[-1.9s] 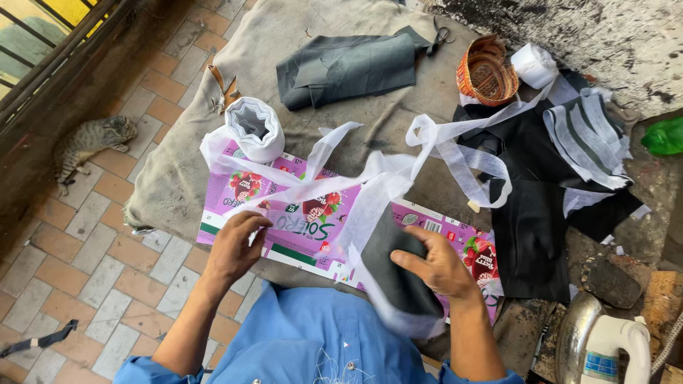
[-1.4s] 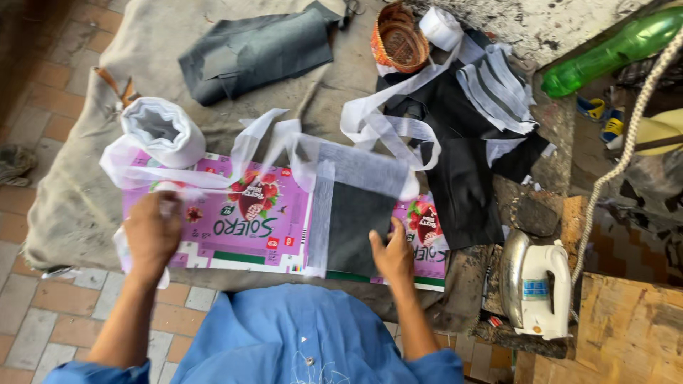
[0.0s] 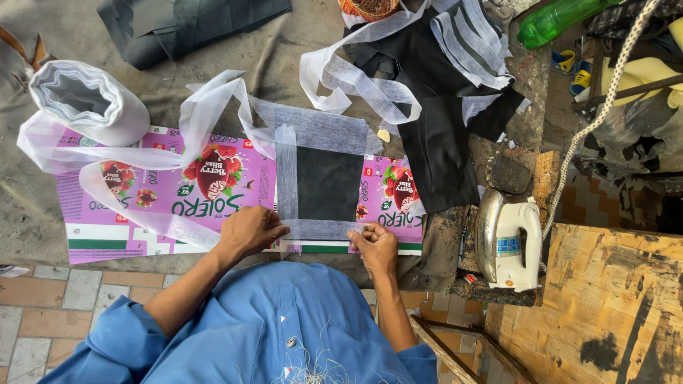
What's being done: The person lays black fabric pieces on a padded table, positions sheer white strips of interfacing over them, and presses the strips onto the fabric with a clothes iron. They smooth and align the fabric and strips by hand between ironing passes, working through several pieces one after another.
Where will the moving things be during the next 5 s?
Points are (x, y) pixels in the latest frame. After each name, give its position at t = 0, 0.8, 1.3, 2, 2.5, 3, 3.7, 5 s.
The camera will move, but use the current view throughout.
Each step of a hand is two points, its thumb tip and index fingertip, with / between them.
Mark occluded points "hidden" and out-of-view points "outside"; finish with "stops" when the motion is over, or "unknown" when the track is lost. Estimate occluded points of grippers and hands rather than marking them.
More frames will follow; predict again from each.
black fabric panel with white edging: (440, 158) (440, 158) (440, 158) (440, 158) (440, 158) (440, 158) (440, 158) (458, 198)
white clothes iron: (509, 242) (509, 242) (497, 246) (322, 242) (325, 239) (345, 249) (416, 265) hidden
left hand: (298, 225)/(278, 231) (290, 226)/(275, 225) (290, 229)/(269, 225) (272, 216)/(256, 220) (296, 171)/(284, 175) (299, 176)/(288, 176) (297, 179)/(286, 180) (285, 194)/(275, 191)
right hand: (347, 226)/(356, 220) (473, 217)/(497, 220) (483, 226)/(514, 236) (313, 258)/(339, 243) (313, 259)/(335, 242) (336, 262)/(354, 248) (405, 257)/(429, 256) (521, 153)/(516, 144)

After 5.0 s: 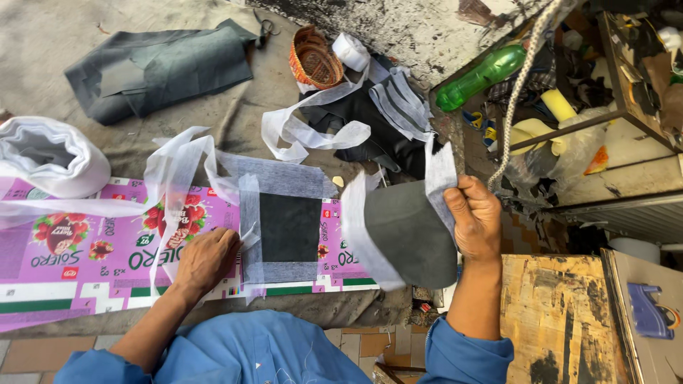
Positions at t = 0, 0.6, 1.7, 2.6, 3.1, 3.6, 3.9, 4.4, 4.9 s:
black fabric panel with white edging: (406, 230) (337, 262) (336, 218) (331, 267) (295, 254) (302, 244) (287, 263) stops
left hand: (250, 238)/(239, 235) (252, 239)/(239, 226) (268, 281)/(277, 257) (268, 237)/(271, 214) (275, 230)/(260, 222) (279, 196)/(275, 199) (295, 238)/(291, 239) (274, 296)/(272, 288) (280, 219)/(265, 215)
right hand: (448, 190)/(444, 183) (377, 243)/(376, 240) (324, 265)/(320, 260) (380, 234)/(381, 226) (288, 276)/(296, 246) (276, 263)/(295, 231) (262, 289)/(279, 252) (318, 288)/(325, 264) (334, 230)/(345, 225)

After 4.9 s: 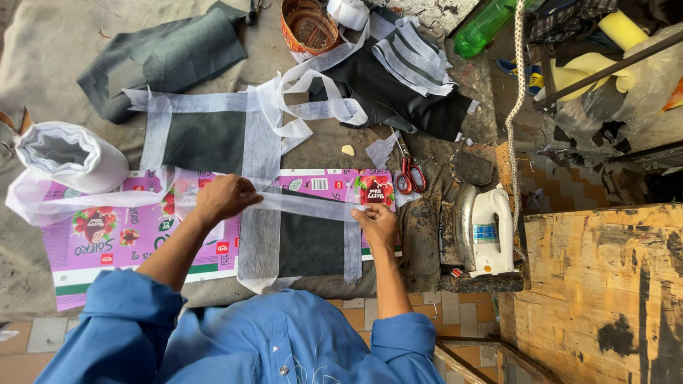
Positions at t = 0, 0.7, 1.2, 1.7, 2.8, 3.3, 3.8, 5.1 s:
white clothes iron: (486, 230) (486, 230) (489, 231) (385, 212) (340, 204) (309, 193) (315, 198) (343, 216)
loose sheer white interfacing strip: (117, 199) (118, 201) (121, 204) (120, 203) (117, 202) (97, 188) (111, 201) (110, 203)
left hand: (283, 192)/(270, 190) (272, 192)/(258, 187) (269, 193)/(256, 186) (268, 193)/(256, 183) (259, 190)/(241, 175) (274, 181)/(263, 192) (247, 175)/(241, 169) (264, 159)/(259, 151)
right hand: (346, 199)/(359, 193) (425, 199)/(438, 198) (481, 211)/(522, 221) (383, 220)/(409, 203) (339, 215)/(354, 193) (301, 216)/(312, 195) (316, 214)/(334, 195) (335, 226)/(343, 206)

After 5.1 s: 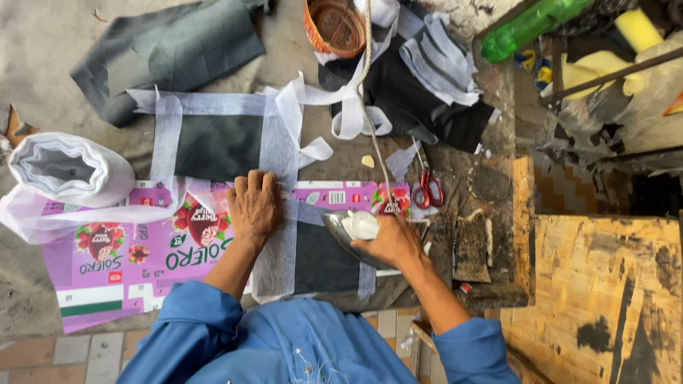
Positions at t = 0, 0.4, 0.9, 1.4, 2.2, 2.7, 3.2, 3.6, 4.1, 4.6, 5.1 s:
black fabric panel with white edging: (222, 142) (222, 142) (222, 142) (222, 143) (311, 164) (324, 218) (244, 242) (238, 224) (244, 220) (226, 221) hidden
black fabric panel with white edging: (316, 252) (316, 252) (316, 252) (316, 252) (362, 255) (435, 256) (350, 293) (302, 246) (304, 255) (296, 253) (305, 241)
white clothes iron: (363, 236) (375, 244) (480, 272) (506, 248) stops
left hand: (283, 174)/(279, 166) (286, 172)/(280, 165) (168, 196)/(169, 181) (307, 174)/(297, 154) (269, 185)/(278, 185) (302, 232)/(297, 227) (258, 244)/(266, 265) (219, 230)/(273, 263) (263, 271)/(265, 282) (262, 256)/(260, 259) (261, 237)/(261, 251)
right hand: (352, 243)/(360, 220) (365, 252)/(378, 234) (465, 254)/(485, 261) (490, 229)/(537, 216) (400, 246)/(412, 234) (457, 244)/(462, 225) (396, 261)/(386, 250) (341, 238)/(343, 230) (345, 227)/(375, 203) (333, 245)/(340, 237) (347, 234)/(348, 225)

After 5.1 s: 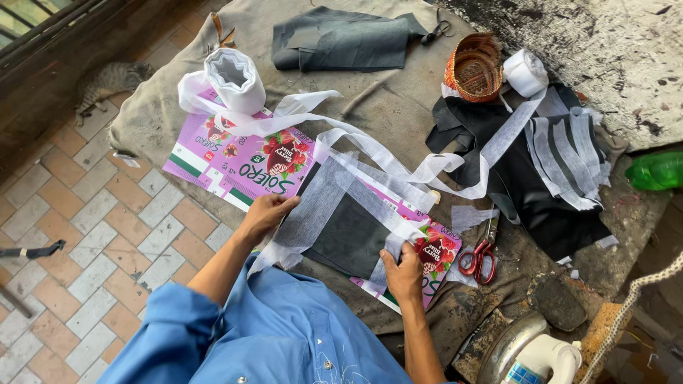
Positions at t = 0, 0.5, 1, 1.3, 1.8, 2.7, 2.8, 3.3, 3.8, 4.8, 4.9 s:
black fabric panel with white edging: (341, 226) (375, 193) (368, 196) (356, 198) (359, 194) (359, 194) (359, 194) (359, 194) (356, 197) (503, 235) (551, 238)
white clothes iron: (534, 357) (534, 357) (529, 371) (527, 376) (368, 261) (379, 237) (377, 237) (498, 345) (514, 353) stops
left hand: (310, 191)/(304, 205) (333, 250)/(335, 243) (340, 229)/(328, 227) (316, 223)/(304, 204) (316, 223)/(333, 199) (320, 216)/(334, 185) (319, 218)/(334, 187) (323, 257)/(339, 233) (345, 249)/(350, 239) (308, 207)/(323, 192) (309, 207)/(321, 193)
right hand: (378, 243)/(384, 238) (421, 168)/(435, 143) (528, 354)/(580, 362) (527, 351)/(549, 380) (358, 279)/(385, 269) (370, 260)/(389, 252) (371, 260)/(391, 252) (498, 320)/(532, 335) (440, 294)/(450, 292) (522, 228)/(535, 212) (568, 222)/(588, 205)

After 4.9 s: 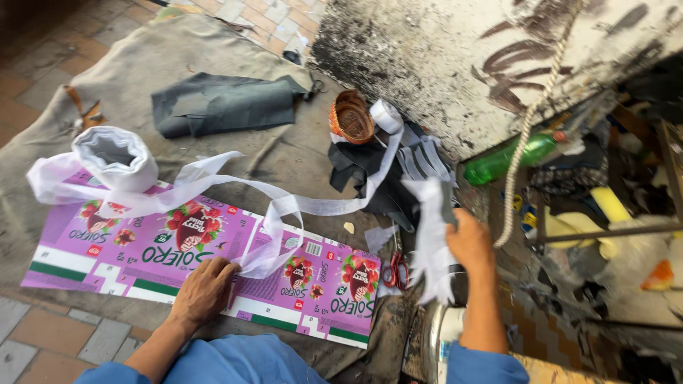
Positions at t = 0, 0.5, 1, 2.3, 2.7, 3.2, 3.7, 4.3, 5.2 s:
black fabric panel with white edging: (438, 237) (433, 213) stops
white interfacing strip trailing from a small roll: (320, 206) (282, 211) (314, 90) (380, 174) (415, 161) stops
long dark fabric piece: (235, 102) (235, 102) (235, 102) (235, 102) (235, 102) (247, 103) (348, 66) (338, 212) (223, 268)
left hand: (238, 273)/(248, 255) (225, 211)/(237, 203) (320, 28)/(326, 18) (172, 238)/(174, 204) (181, 233)/(180, 215) (180, 233)/(182, 213) (167, 223)/(164, 191) (237, 270)/(245, 248) (176, 275)/(185, 256)
right hand: (446, 223)/(453, 207) (309, 220)/(311, 195) (325, 169)/(357, 128) (374, 166)/(383, 150) (293, 132)/(296, 128) (245, 115)/(254, 115) (437, 32)/(442, 28) (441, 224)/(442, 218) (284, 295)/(322, 275)

